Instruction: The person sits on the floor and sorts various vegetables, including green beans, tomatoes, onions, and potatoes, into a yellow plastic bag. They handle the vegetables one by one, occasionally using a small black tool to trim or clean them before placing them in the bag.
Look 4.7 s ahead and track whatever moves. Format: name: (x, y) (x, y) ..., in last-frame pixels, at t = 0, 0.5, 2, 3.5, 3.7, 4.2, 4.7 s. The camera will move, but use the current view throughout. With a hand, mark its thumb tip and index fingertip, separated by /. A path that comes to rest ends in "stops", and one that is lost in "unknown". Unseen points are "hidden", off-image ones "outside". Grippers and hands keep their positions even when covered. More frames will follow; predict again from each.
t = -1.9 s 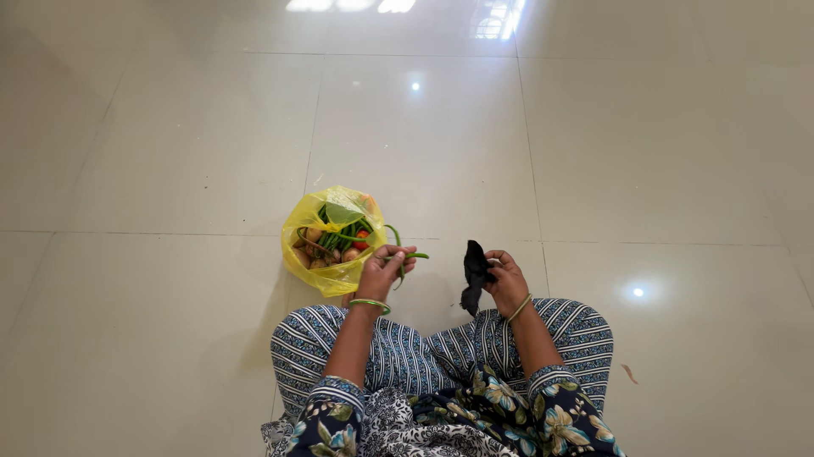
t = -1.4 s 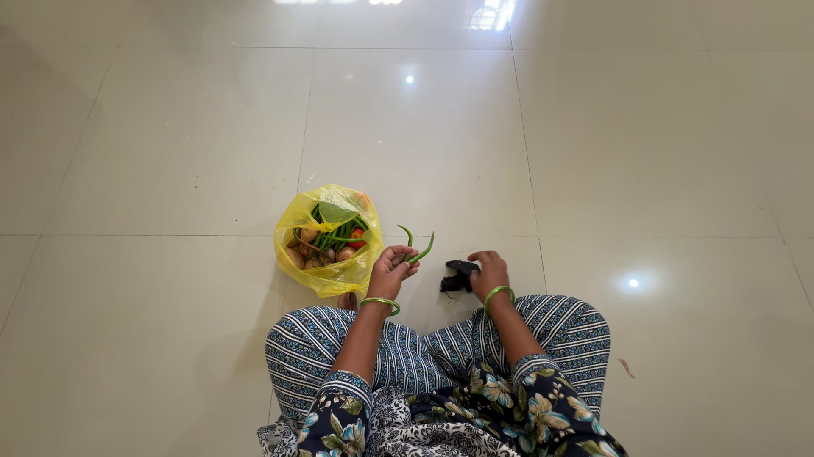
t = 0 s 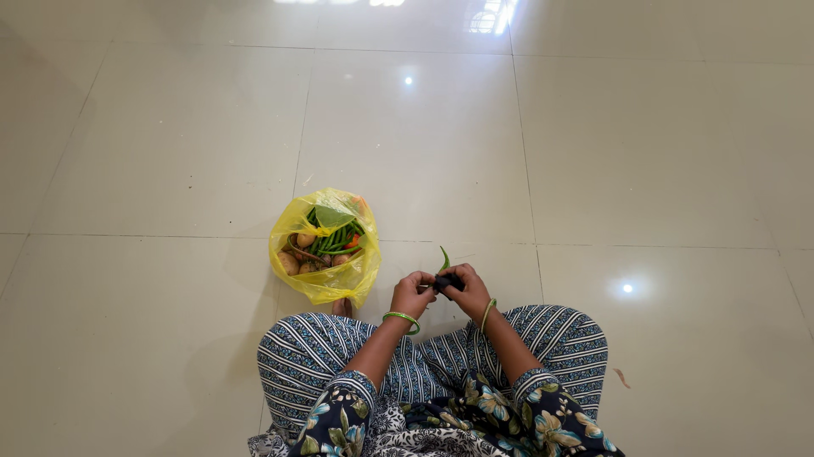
pair of long green chilies: (443, 268) (445, 270) (458, 264) (463, 285) (461, 286) (449, 258) (447, 257)
small black cloth: (448, 283) (446, 290) (448, 292) (475, 282) (494, 275) (454, 272) (438, 278)
left hand: (433, 289)/(434, 281) (432, 290)/(432, 275) (439, 289)/(439, 289) (444, 303)/(443, 306) (442, 303)/(440, 307) (435, 285)/(438, 289) (433, 288)/(439, 288)
right hand: (444, 285)/(442, 276) (445, 280)/(446, 277) (447, 276)/(440, 274) (485, 261)/(477, 262) (510, 257)/(502, 256) (471, 261)/(460, 254) (435, 283)/(429, 272)

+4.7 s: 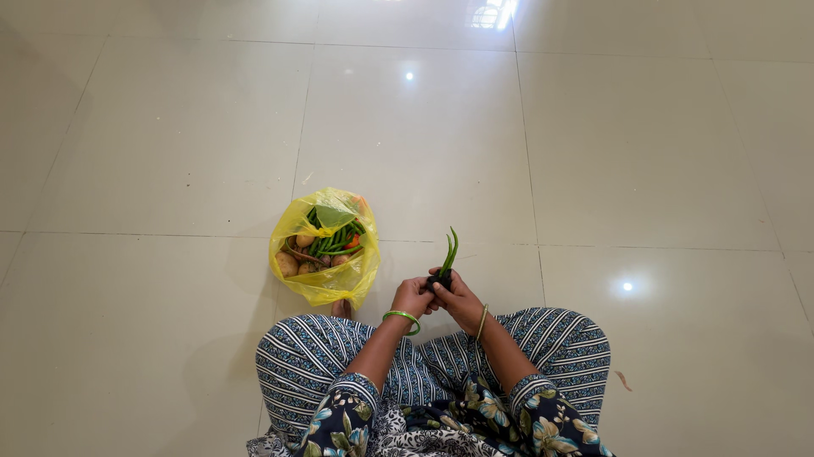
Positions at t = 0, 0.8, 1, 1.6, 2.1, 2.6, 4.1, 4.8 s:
pair of long green chilies: (449, 258) (465, 275) (469, 279) (455, 265) (453, 257) (449, 256) (449, 257) (442, 265)
small black cloth: (440, 279) (468, 270) (477, 270) (505, 270) (447, 273) (447, 277) (515, 259) (447, 272)
left hand: (435, 289)/(441, 289) (447, 298)/(449, 304) (450, 301)/(451, 308) (441, 289)/(444, 294) (442, 287)/(444, 293) (439, 286)/(442, 292) (442, 284)/(446, 290) (444, 288)/(446, 297)
right hand: (438, 284)/(432, 273) (474, 263)/(464, 263) (486, 261)/(473, 262) (519, 263)/(509, 259) (455, 268)/(443, 264) (443, 274)/(433, 277) (526, 248)/(519, 245) (438, 287)/(433, 270)

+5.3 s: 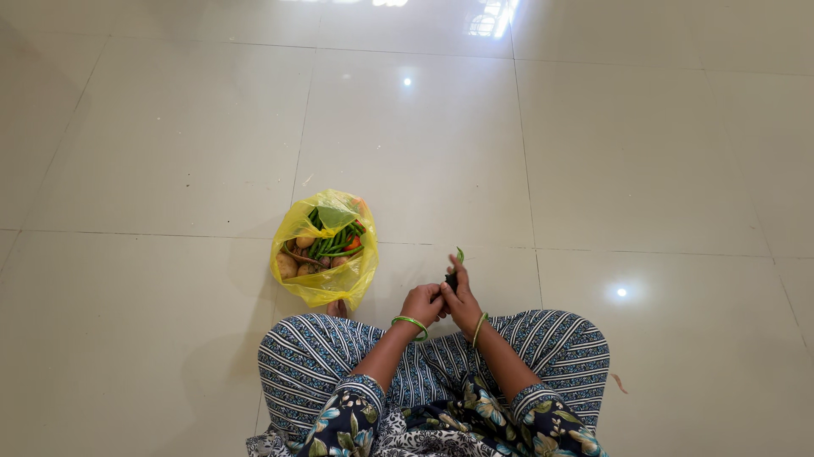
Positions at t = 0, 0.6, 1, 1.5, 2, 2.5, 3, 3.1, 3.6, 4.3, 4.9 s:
pair of long green chilies: (455, 267) (455, 264) (464, 268) (468, 274) (446, 254) (443, 254) (464, 276) (465, 279) (448, 260) (444, 252) (498, 227)
small black cloth: (452, 279) (452, 282) (463, 276) (479, 268) (487, 264) (444, 273) (470, 272) (475, 269) (486, 261) (452, 271) (503, 241)
left hand: (447, 290)/(448, 302) (445, 295)/(448, 297) (450, 299)/(452, 299) (450, 297)/(453, 301) (439, 282)/(443, 286) (438, 285)/(442, 290) (449, 303)/(451, 306) (450, 305)/(452, 308) (441, 289)/(445, 292) (439, 285)/(440, 287) (438, 287)/(433, 282)
right hand: (444, 284)/(451, 259) (446, 280)/(441, 286) (462, 270)/(449, 277) (485, 255)/(474, 259) (496, 252)/(486, 255) (438, 270)/(432, 274) (471, 260)/(463, 265) (478, 257)/(470, 261) (479, 257)/(477, 256) (436, 277)/(439, 278) (488, 241)/(495, 246)

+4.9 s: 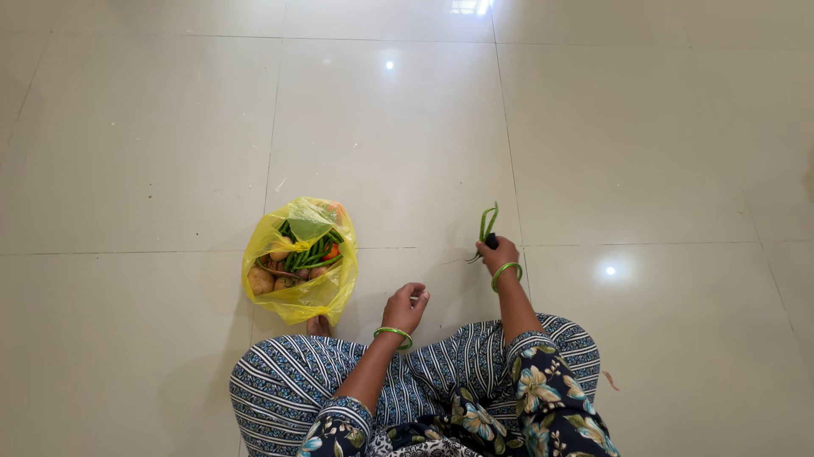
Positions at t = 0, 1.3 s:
small black cloth: (491, 241) (508, 228)
right hand: (476, 242)/(484, 246) (496, 228)/(511, 231)

